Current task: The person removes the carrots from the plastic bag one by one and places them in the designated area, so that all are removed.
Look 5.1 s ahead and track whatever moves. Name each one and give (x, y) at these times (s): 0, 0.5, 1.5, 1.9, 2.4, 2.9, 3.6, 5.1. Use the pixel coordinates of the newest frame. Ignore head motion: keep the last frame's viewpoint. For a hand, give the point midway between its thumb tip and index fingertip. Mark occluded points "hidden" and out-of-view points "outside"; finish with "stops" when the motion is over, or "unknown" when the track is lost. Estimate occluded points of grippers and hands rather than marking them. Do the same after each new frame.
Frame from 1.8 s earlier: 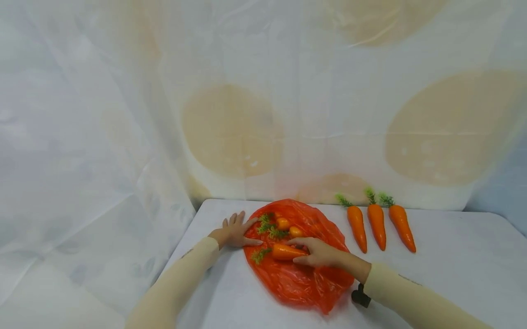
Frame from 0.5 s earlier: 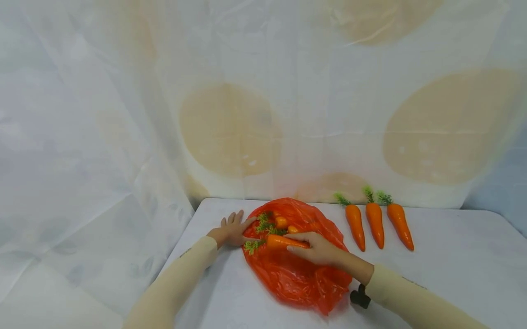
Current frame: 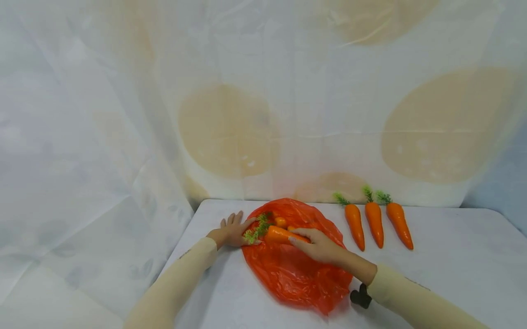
orange carrot with green top: (284, 236) (289, 229) (327, 194) (344, 188) (366, 190) (385, 193) (404, 199) (427, 208)
right hand: (289, 236) (292, 231) (326, 199) (344, 189) (367, 187) (386, 190) (406, 198) (431, 210)

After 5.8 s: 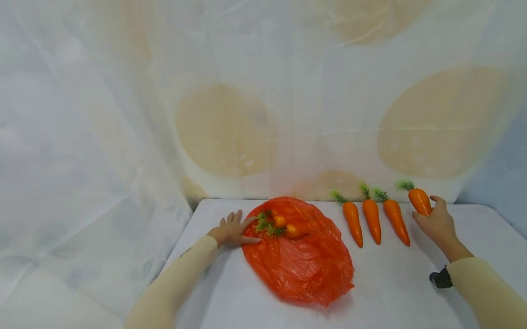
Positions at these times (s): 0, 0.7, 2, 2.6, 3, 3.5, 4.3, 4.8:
orange carrot with green top: (422, 205) (421, 210) (416, 226) stops
right hand: (426, 207) (426, 213) (425, 213) (413, 201) (390, 197) (360, 202) (330, 204) (315, 209)

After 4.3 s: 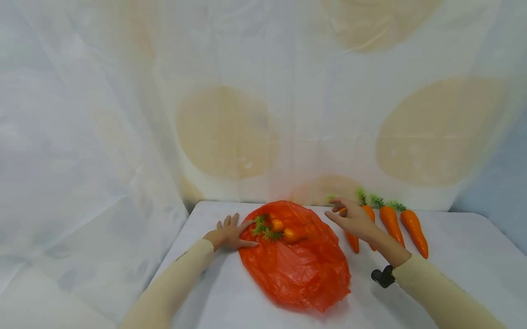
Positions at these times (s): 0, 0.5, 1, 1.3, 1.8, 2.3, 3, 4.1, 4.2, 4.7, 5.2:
orange carrot with green top: (294, 235) (294, 235) (294, 235) (294, 235) (294, 235) (294, 235) (294, 235) (294, 235) (294, 235) (304, 241) (303, 245)
right hand: (328, 208) (313, 214) (302, 219) (290, 231) (277, 244) (287, 239) (297, 234) (306, 239) (306, 239) (309, 241) (304, 246)

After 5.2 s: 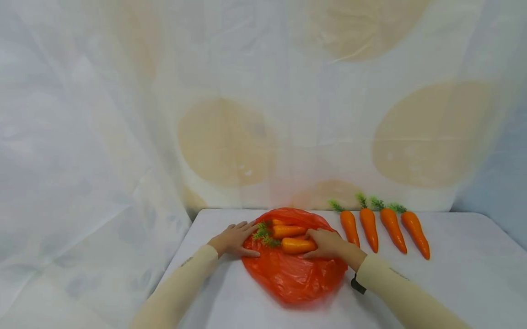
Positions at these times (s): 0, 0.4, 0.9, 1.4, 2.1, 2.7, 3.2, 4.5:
orange carrot with green top: (301, 246) (299, 246) (298, 247) (299, 244) (298, 231) (313, 223) (338, 227) (374, 243)
right hand: (305, 250) (302, 252) (300, 253) (300, 251) (299, 238) (312, 228) (337, 232) (373, 244)

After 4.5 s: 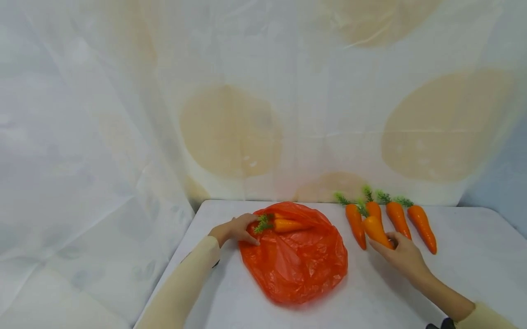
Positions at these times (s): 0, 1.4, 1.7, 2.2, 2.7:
orange carrot with green top: (381, 238) (377, 260) stops
right hand: (379, 239) (376, 255) unknown

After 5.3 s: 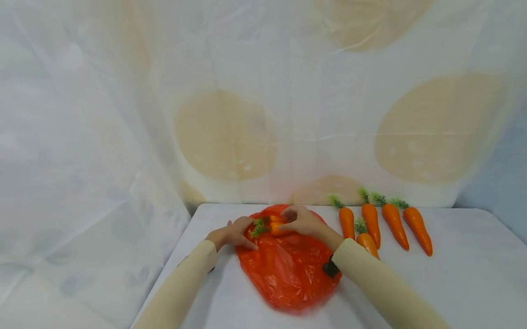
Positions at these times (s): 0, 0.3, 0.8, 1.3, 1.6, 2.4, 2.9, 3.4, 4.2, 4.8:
orange carrot with green top: (285, 228) (284, 228) (283, 228) (283, 228) (283, 230) (282, 230) (279, 234) (278, 235) (280, 233) (272, 218)
right hand: (280, 222) (279, 222) (279, 220) (279, 226) (278, 229) (280, 231) (277, 235) (276, 235) (278, 235) (270, 222)

